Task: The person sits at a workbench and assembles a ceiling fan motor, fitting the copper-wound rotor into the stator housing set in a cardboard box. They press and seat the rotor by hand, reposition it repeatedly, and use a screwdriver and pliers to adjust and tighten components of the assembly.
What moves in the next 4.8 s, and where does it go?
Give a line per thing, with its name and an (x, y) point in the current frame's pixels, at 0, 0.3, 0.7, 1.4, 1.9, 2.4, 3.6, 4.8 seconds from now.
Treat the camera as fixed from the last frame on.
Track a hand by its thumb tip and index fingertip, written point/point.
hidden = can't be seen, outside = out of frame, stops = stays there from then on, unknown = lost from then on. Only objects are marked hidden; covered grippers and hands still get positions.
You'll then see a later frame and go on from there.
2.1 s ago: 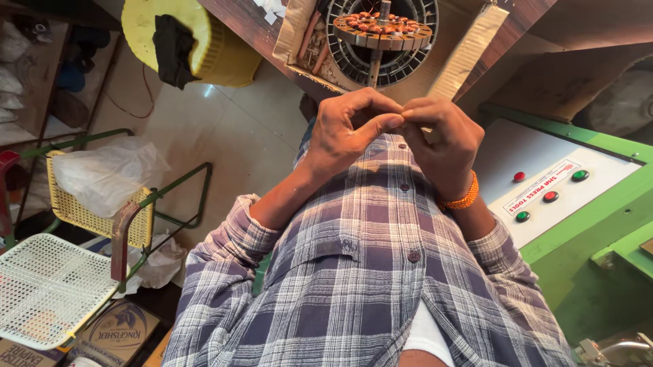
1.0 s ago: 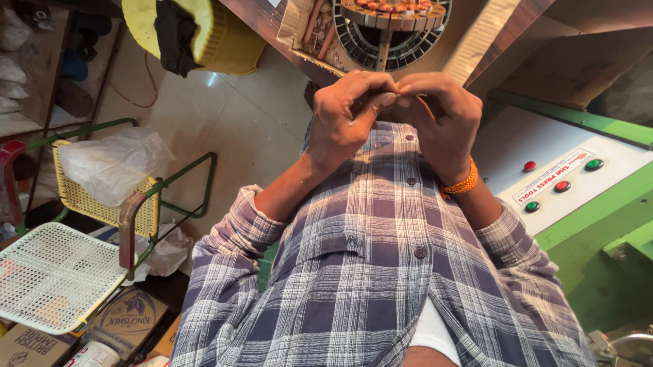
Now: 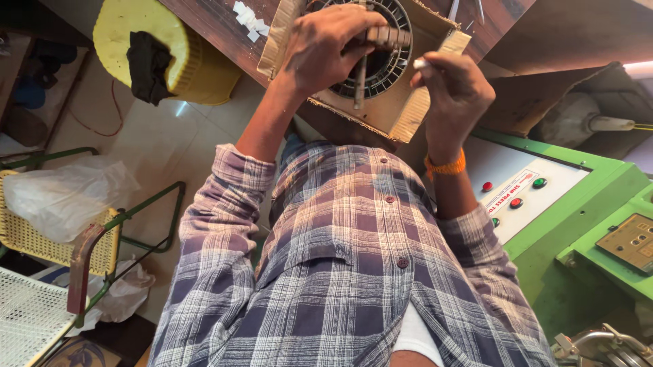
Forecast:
copper-wound rotor with shaft: (377, 37) (382, 23) (378, 20) (365, 23) (368, 24) (374, 24) (359, 64) (357, 57)
small white insulation paper piece: (419, 64) (401, 21) (392, 28) (387, 31) (387, 30) hidden hidden hidden
left hand: (373, 48)/(383, 17) (383, 39)/(386, 10) (380, 40)/(382, 7) (383, 41)/(380, 11) (383, 44)/(371, 19) (387, 43)/(379, 19) (374, 74)/(364, 55) (369, 87)/(359, 53)
right hand: (426, 65)/(429, 60) (408, 27)/(413, 24) (398, 31)/(403, 31) (399, 40)/(390, 30) (398, 41)/(385, 28) (398, 35)/(394, 28) (375, 73)/(384, 44) (416, 70)/(428, 54)

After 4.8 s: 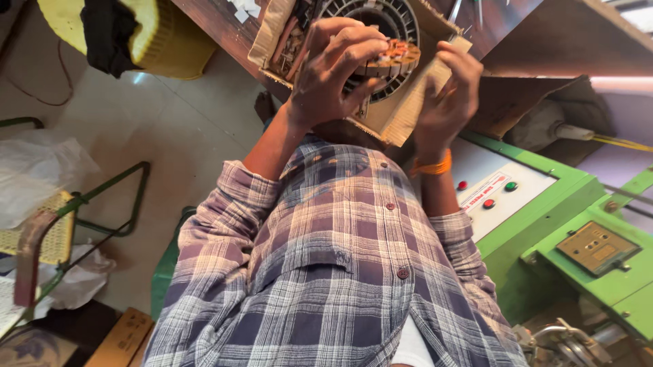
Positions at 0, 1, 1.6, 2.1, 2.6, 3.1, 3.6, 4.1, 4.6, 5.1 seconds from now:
copper-wound rotor with shaft: (388, 57) (372, 52) (385, 28) (338, 45) (343, 10) (363, 34) (367, 40) (363, 42) (378, 46) (368, 39)
small green-handled screwdriver: outside outside outside (500, 63) (502, 79) (532, 59) outside (445, 17) outside (422, 36)
left hand: (381, 82)/(379, 48) (355, 59)/(359, 36) (383, 45)/(391, 2) (311, 29)/(357, 12) (350, 43)/(321, 5) (359, 50)/outside (362, 60)/(359, 30) (360, 64)/(366, 25) (373, 53)/(378, 7) (373, 51)/(374, 21)
right hand: (429, 69)/(442, 55) outside outside (520, 45)/(513, 36) (525, 62)/(526, 54) (556, 55)/(568, 31) outside (429, 22)/outside (419, 9)/outside (401, 36)/outside

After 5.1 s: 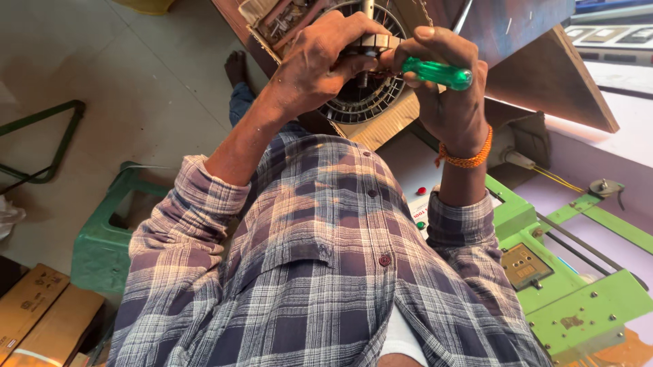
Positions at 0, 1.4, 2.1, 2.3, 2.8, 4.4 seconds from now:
copper-wound rotor with shaft: (371, 49) (382, 45) (382, 46) (373, 48) (375, 46) (370, 33)
small green-handled screwdriver: (426, 70) (429, 72) outside stops
left hand: (374, 61)/(382, 35) (376, 57)/(388, 34) (371, 73)/(379, 9) (359, 52)/(366, 21) (369, 58)/(369, 37) outside
right hand: (405, 61)/(427, 22) (419, 66)/(475, 53) outside (404, 64)/(396, 33) (387, 67)/(380, 47) (498, 85)/(493, 81)

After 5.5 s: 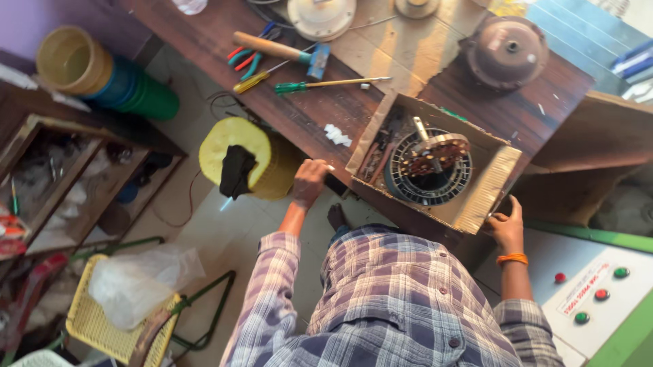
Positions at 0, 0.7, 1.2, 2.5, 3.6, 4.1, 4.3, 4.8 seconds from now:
metal scissors: (499, 204) (435, 206) (431, 209) (521, 158) (519, 135) stops
small white insulation paper piece: (331, 167) (422, 164) (421, 169) (388, 162) (469, 195) (466, 192) hidden hidden
left hand: (328, 165)/(335, 159) (416, 161)/(420, 157) (419, 165)/(420, 161) (387, 167)/(390, 164) (462, 195)/(463, 192) (467, 193)/(467, 186) (463, 189)/(464, 182) (469, 182)/(472, 173)
right hand: (482, 205)/(509, 176) (432, 252)/(414, 220) (426, 257)/(411, 226) (510, 172)/(524, 157) (469, 196)/(480, 196) (468, 194)/(469, 185) (460, 189)/(460, 183) (466, 178)/(471, 166)

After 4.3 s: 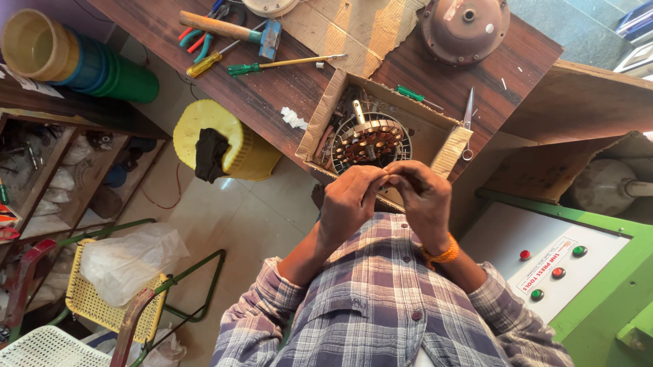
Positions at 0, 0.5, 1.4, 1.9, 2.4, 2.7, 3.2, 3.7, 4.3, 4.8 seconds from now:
copper-wound rotor with shaft: (367, 141) (367, 141) (367, 141) (367, 141) (367, 141) (367, 141) (367, 141) (367, 141) (379, 133) (380, 134)
small white insulation paper piece: hidden hidden hidden hidden hidden hidden (390, 207) (389, 172) (388, 135) (392, 140)
left hand: (385, 178)/(384, 171) (395, 169)/(396, 161) (385, 174)/(386, 171) (382, 174)/(382, 173) (381, 172)/(383, 168) (384, 186)/(384, 173) (387, 214)/(385, 201) (388, 216)/(382, 203) (383, 143)/(379, 123) (383, 146)/(378, 117)
right hand: (391, 175)/(390, 169) (401, 163)/(406, 150) (390, 180)/(395, 175) (393, 178)/(393, 168) (389, 175)/(392, 166) (388, 179)/(388, 175) (398, 204)/(401, 204) (398, 209)/(399, 209) (395, 135)/(394, 132) (402, 140)/(397, 137)

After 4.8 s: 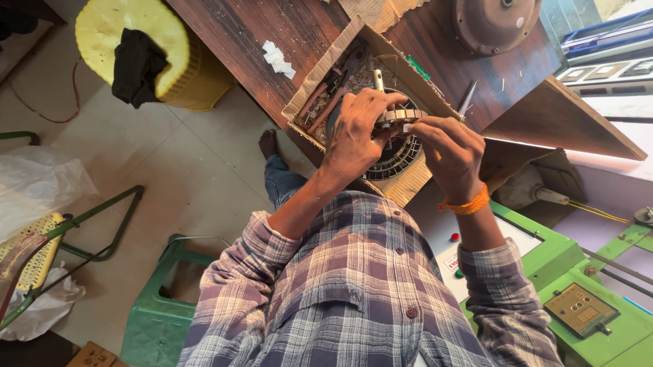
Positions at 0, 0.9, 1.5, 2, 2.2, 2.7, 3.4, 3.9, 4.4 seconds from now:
copper-wound rotor with shaft: (398, 118) (400, 119) (400, 116) (394, 153) (392, 141) (387, 160) (389, 160) stops
small white insulation paper piece: (407, 127) (404, 127) (398, 143) (394, 156) (393, 143) (386, 165) hidden hidden hidden
left hand: (394, 130)/(403, 98) (403, 128)/(408, 109) (403, 125)/(407, 107) (392, 164)/(401, 136) (392, 165)/(387, 125) (385, 169)/(374, 147) (386, 177)/(380, 157) stops
right hand: (417, 130)/(415, 127) (413, 134)/(409, 125) (419, 133)/(405, 117) (399, 154)/(416, 127) (396, 161)/(409, 128) (390, 170)/(398, 140) (389, 172)/(401, 149) (392, 172)/(404, 152) (392, 171)/(399, 157)

